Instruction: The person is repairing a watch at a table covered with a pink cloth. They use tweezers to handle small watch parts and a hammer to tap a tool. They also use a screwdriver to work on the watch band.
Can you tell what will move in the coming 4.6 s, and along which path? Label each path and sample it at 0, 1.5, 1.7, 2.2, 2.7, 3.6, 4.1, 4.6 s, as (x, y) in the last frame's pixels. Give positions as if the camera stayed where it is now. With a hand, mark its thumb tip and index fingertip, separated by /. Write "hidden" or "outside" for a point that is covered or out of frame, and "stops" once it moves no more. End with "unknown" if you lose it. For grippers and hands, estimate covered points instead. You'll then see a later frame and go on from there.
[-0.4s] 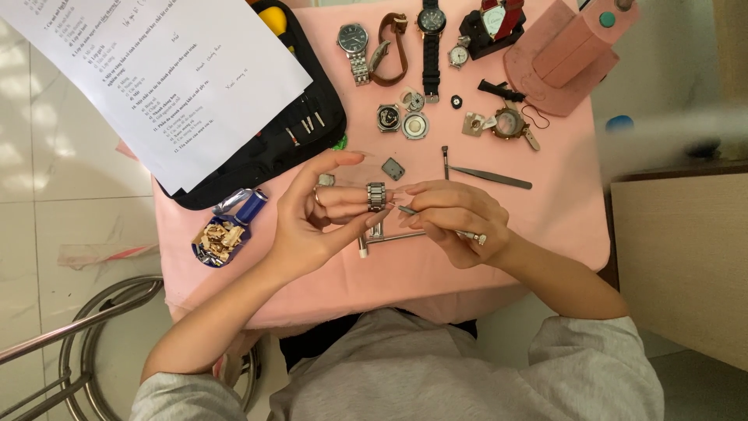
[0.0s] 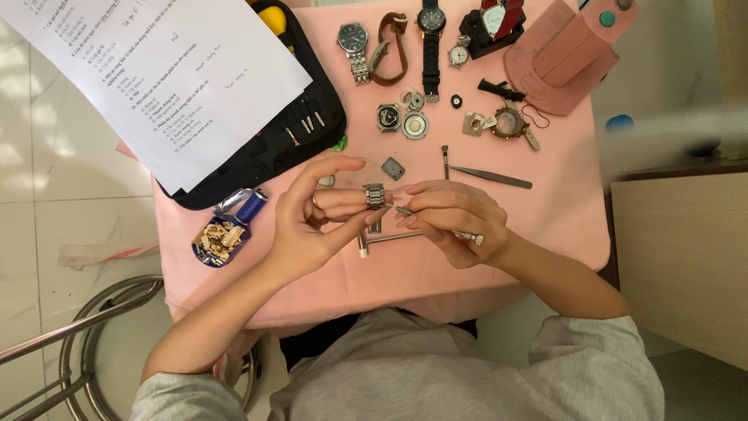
left hand: (371, 212)/(361, 159) (373, 217)/(358, 157) (372, 222)/(358, 165) (372, 225)/(361, 174) (372, 222)/(360, 170) (373, 221)/(361, 171) (373, 220)/(357, 164) (376, 227)/(358, 178)

